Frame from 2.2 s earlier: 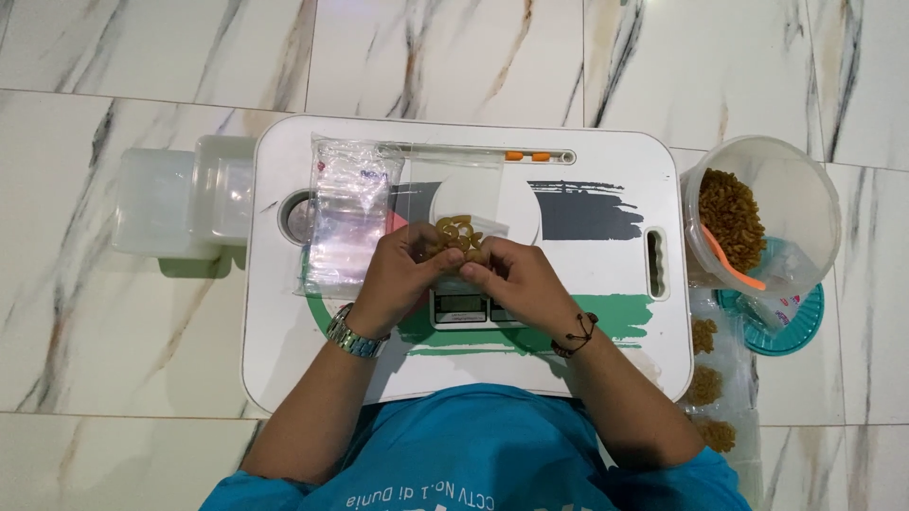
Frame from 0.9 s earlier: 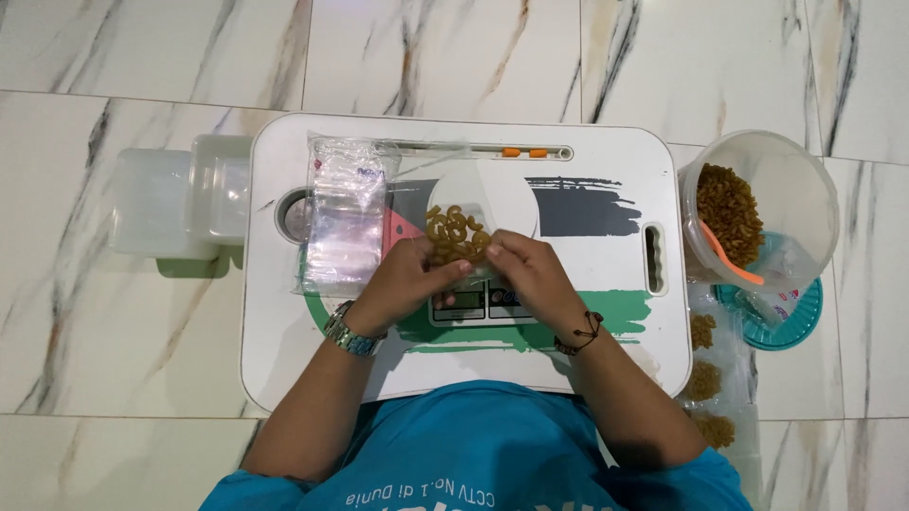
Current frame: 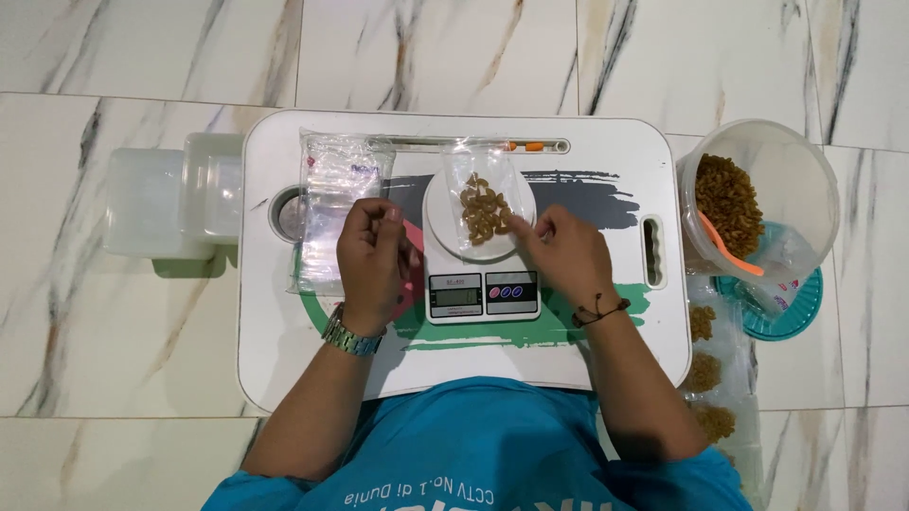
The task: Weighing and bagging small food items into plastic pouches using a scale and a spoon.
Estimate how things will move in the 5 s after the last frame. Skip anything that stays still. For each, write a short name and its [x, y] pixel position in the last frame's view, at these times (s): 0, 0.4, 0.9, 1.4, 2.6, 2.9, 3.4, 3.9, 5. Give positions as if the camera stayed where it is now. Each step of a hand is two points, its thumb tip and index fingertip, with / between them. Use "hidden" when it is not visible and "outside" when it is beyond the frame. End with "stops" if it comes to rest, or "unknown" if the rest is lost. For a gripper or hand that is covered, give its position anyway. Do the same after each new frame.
clear pouch filled with macaroni: [481, 203] [481, 203] [482, 204] [481, 218] [516, 266] [787, 260] [713, 422] stops
stack of empty clear pouches: [341, 207] [341, 207] [341, 207] [341, 207] [341, 207] [341, 207] [341, 207] [341, 207] [431, 205]
left hand: [389, 209]/[398, 214] [382, 211]/[391, 213] [386, 213]/[392, 211] [419, 220]/[406, 194] [437, 266]/[440, 242] [402, 247]/[415, 223] [354, 217]/[370, 204] [375, 226]/[384, 214] [420, 235]/[408, 189]
right hand: [513, 222]/[543, 246] [563, 190]/[562, 225] [514, 200]/[539, 190] [507, 232]/[513, 208] [584, 264]/[580, 242] [864, 293]/[875, 273] [777, 424]/[769, 413] [758, 410]/[771, 405] [516, 187]/[503, 178]

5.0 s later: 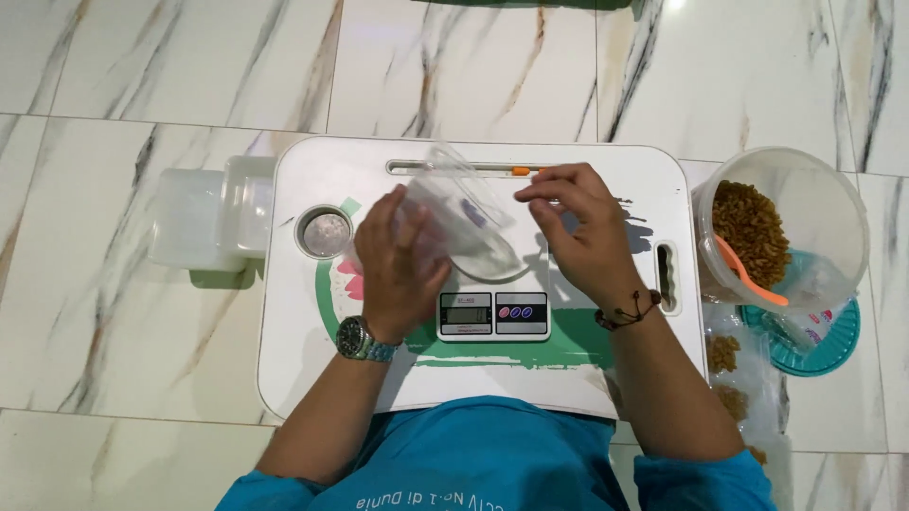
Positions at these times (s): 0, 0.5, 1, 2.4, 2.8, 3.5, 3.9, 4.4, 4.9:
stack of empty clear pouches: [452, 220] [443, 236] [443, 236] [356, 237] stops
single empty clear pouch: hidden hidden hidden [455, 214] [420, 228] [422, 227] [423, 234] [446, 237] [452, 244]
left hand: [442, 248]/[429, 204] [461, 261]/[467, 240] [460, 262]/[464, 238] [462, 259]/[450, 242] [453, 266]/[447, 256] [447, 259]/[447, 255] [443, 255]/[447, 269] [467, 256]/[461, 269] [461, 254]/[459, 273]
right hand: [531, 203]/[519, 194] [497, 244]/[496, 234] [483, 246]/[482, 240] [485, 237]/[484, 225] [457, 269]/[449, 242] [457, 265]/[450, 239] [451, 269]/[447, 243] [470, 259]/[468, 266] [475, 259]/[477, 275]

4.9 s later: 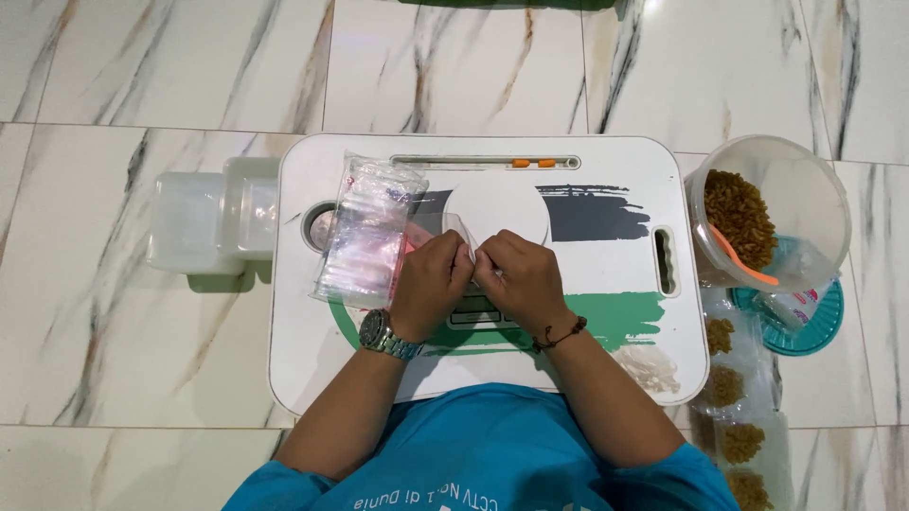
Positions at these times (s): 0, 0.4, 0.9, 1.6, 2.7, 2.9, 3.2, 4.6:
single empty clear pouch: [456, 234] [453, 235] [455, 233] [466, 237] [482, 250] [489, 245] [496, 243] [473, 249]
left hand: [465, 243]/[462, 263] [460, 244]/[461, 264] [451, 241]/[452, 262] [499, 269]/[471, 216] [495, 267]/[486, 215] [487, 261]/[480, 207] [482, 257]/[475, 205] [480, 274]/[456, 221]
right hand: [479, 247]/[482, 264] [476, 247]/[481, 267] [477, 242]/[481, 261] [500, 243]/[476, 246] [496, 263]/[491, 241] [502, 268]/[501, 227] [525, 267]/[526, 220] [521, 251]/[521, 223]

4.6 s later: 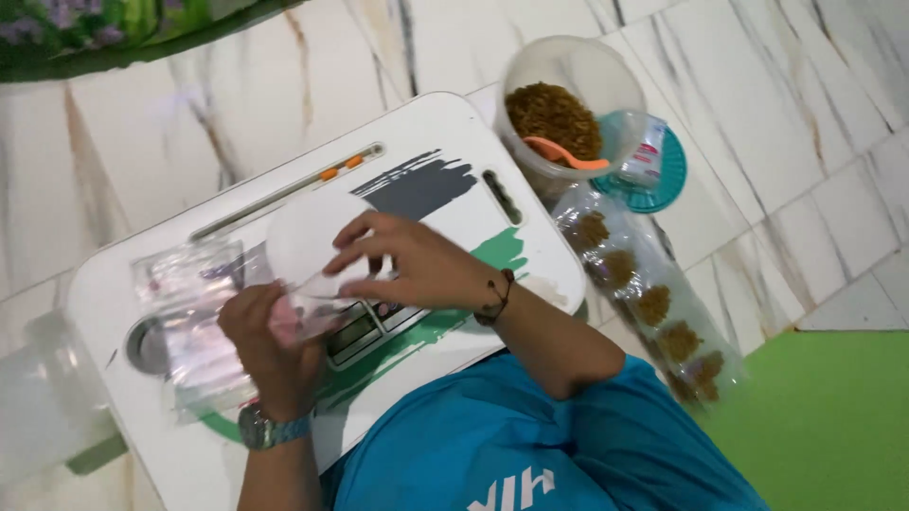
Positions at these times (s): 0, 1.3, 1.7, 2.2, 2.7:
single empty clear pouch: [305, 305] [249, 312] stops
orange plastic spoon: [567, 156] [539, 123] [542, 118] stops
left hand: [335, 318]/[279, 283] [253, 331]/[220, 280] stops
right hand: [345, 287]/[335, 259] [564, 130]/[568, 145] [570, 132]/[573, 148] stops

